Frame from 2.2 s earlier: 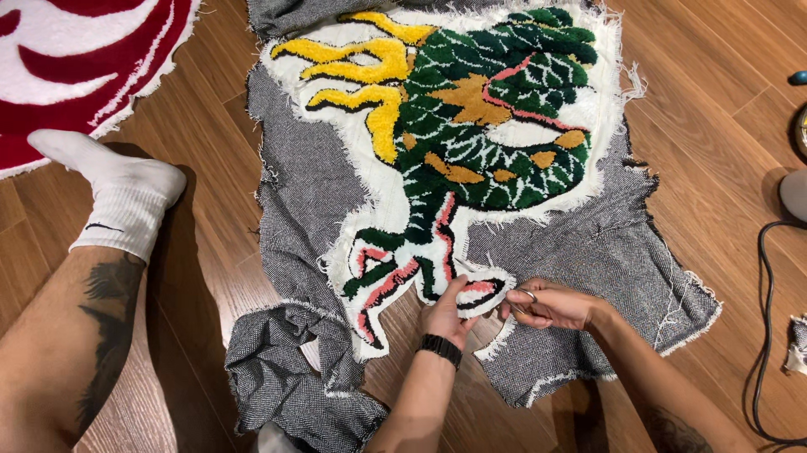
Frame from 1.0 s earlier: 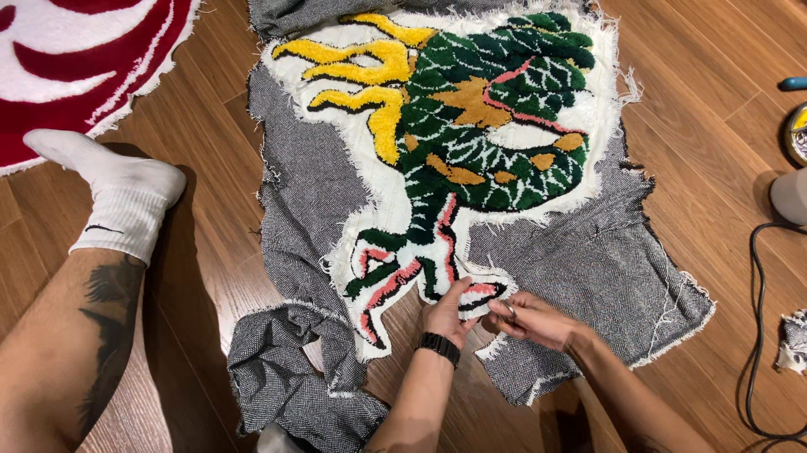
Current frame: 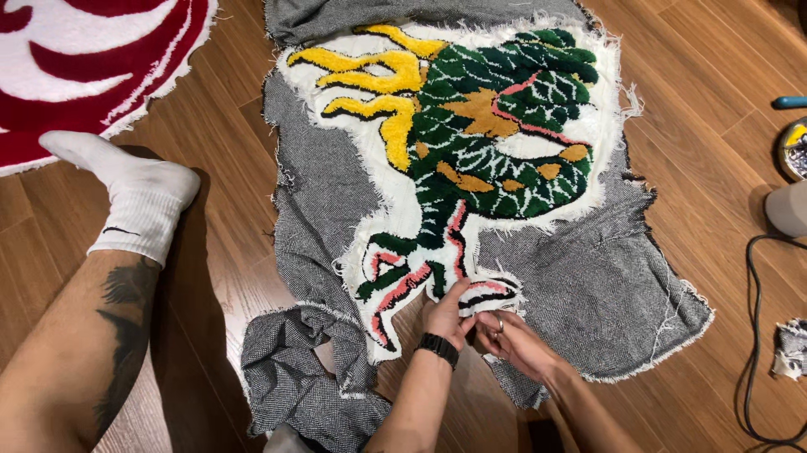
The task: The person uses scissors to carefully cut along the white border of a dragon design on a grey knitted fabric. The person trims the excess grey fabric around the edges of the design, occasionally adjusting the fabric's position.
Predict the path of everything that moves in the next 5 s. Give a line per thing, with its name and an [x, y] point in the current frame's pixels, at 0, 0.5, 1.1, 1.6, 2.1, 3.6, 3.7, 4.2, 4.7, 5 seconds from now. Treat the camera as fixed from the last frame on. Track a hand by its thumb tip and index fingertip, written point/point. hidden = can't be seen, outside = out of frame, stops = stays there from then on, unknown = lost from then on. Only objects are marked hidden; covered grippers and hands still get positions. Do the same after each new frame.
small metal scissors: [492, 323] [485, 325] [482, 324] [480, 321] [479, 324] [495, 312] [495, 312] [486, 318] [563, 385] [584, 304]
left hand: [469, 278]/[458, 287] [470, 277]/[446, 290] [464, 275]/[436, 286] [464, 279]/[436, 285] [462, 279]/[427, 288] [465, 288]/[461, 292] [464, 288]/[459, 290] [467, 287]/[451, 288] [465, 303]/[428, 300] [459, 289]/[452, 305]
right hand: [480, 316]/[476, 334] [480, 318]/[480, 332] [474, 314]/[472, 325] [471, 317]/[471, 335] [469, 315]/[475, 333] [480, 306]/[479, 328] [479, 308]/[476, 331] [475, 317]/[483, 340] [552, 381]/[545, 395] [557, 306]/[569, 304]

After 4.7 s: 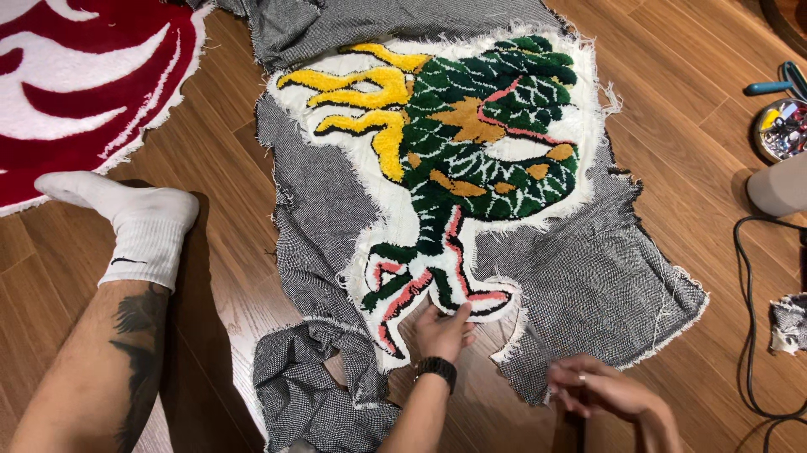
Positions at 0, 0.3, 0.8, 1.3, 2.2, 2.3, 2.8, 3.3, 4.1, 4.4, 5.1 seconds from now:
small metal scissors: [570, 379] [583, 297] [547, 264] [529, 272] [532, 244] [545, 251] [522, 275] [548, 302] [526, 315] [655, 303] [603, 307]
small white fabric scrap: hidden hidden [539, 277] [534, 278] [519, 255] [534, 263] [520, 283] [535, 301] [520, 322] [629, 309] [801, 320]
left hand: [468, 306]/[431, 306] [461, 293]/[455, 309] [489, 298]/[457, 255] [489, 306]/[459, 257] [486, 304]/[463, 260] [487, 303]/[473, 265] [522, 340]/[514, 327] [531, 304]/[528, 305] [516, 325]/[514, 320] [518, 326]/[515, 315] [483, 312]/[476, 276]
right hand: [559, 376]/[553, 391] [557, 302]/[568, 299] [542, 283]/[548, 268] [540, 287]/[536, 274] [535, 275]/[536, 260] [540, 281]/[552, 269] [525, 301]/[527, 289] [527, 319]/[534, 310] [510, 342]/[523, 334] [625, 329]/[634, 314] [588, 318]/[591, 323]

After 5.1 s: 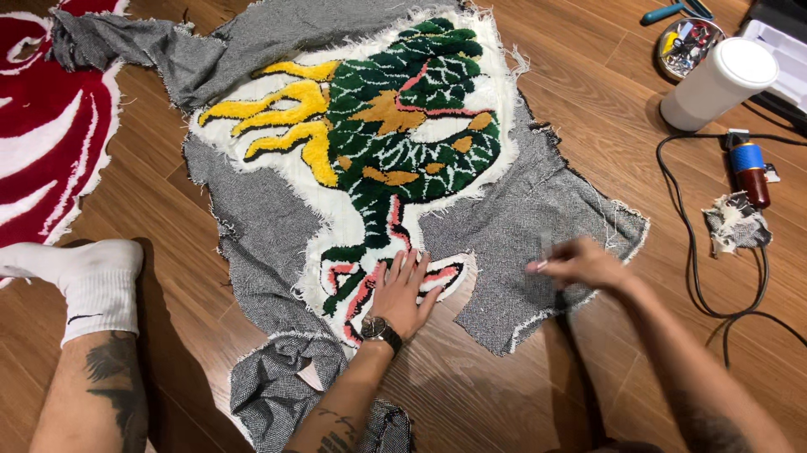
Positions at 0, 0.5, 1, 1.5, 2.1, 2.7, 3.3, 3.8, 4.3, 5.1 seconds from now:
small metal scissors: [546, 255] [437, 275] [433, 275] [426, 280] [422, 282] [424, 282] [424, 280] stops
left hand: [440, 288]/[427, 257] [424, 269]/[412, 234] [423, 270]/[411, 236] [420, 272]/[411, 237] [414, 273]/[407, 237] stops
right hand: [533, 269]/[540, 274] [441, 290]/[441, 298] [437, 293]/[439, 303] [425, 292]/[428, 294] [424, 292]/[424, 308] [421, 286]/[421, 303] [428, 289]/[430, 305] [418, 279]/[424, 299] stops

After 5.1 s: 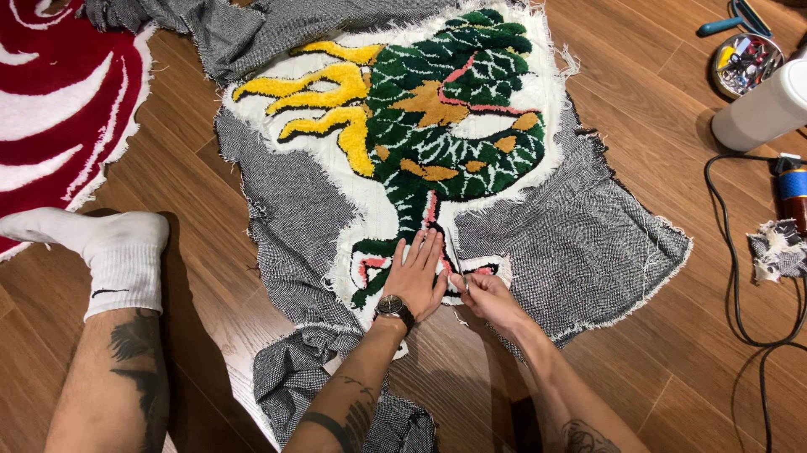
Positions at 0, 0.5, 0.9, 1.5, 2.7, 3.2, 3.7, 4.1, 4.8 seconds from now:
small metal scissors: [460, 274] [466, 270] [465, 270] [469, 266] [479, 258] [484, 257] [488, 257] [489, 256] [496, 252]
right hand: [456, 278]/[460, 295] [460, 269]/[466, 289] [458, 273]/[469, 291] [461, 265]/[470, 285] [474, 258]/[484, 276] [478, 254]/[482, 273] [482, 253]/[492, 271] [485, 255]/[494, 271] [490, 250]/[500, 266]

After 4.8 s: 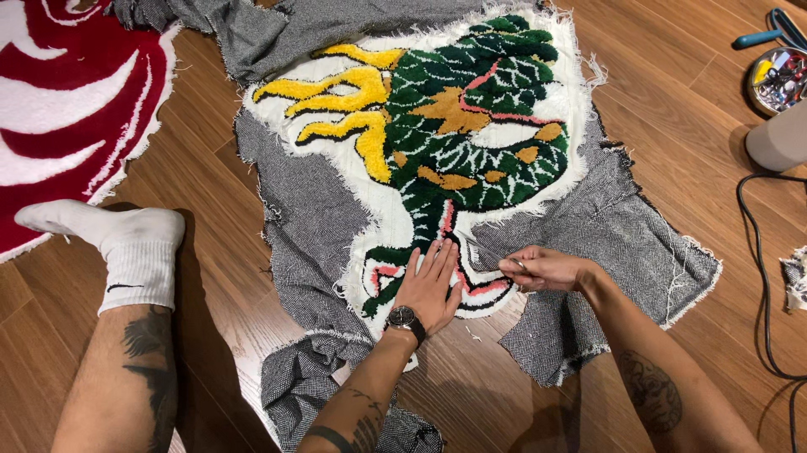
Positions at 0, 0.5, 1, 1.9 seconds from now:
small metal scissors: [509, 267] [510, 269] [507, 271] [477, 270]
right hand: [504, 265]/[513, 281] [503, 268]/[514, 283] [498, 266]/[504, 287] [473, 275]/[482, 292]

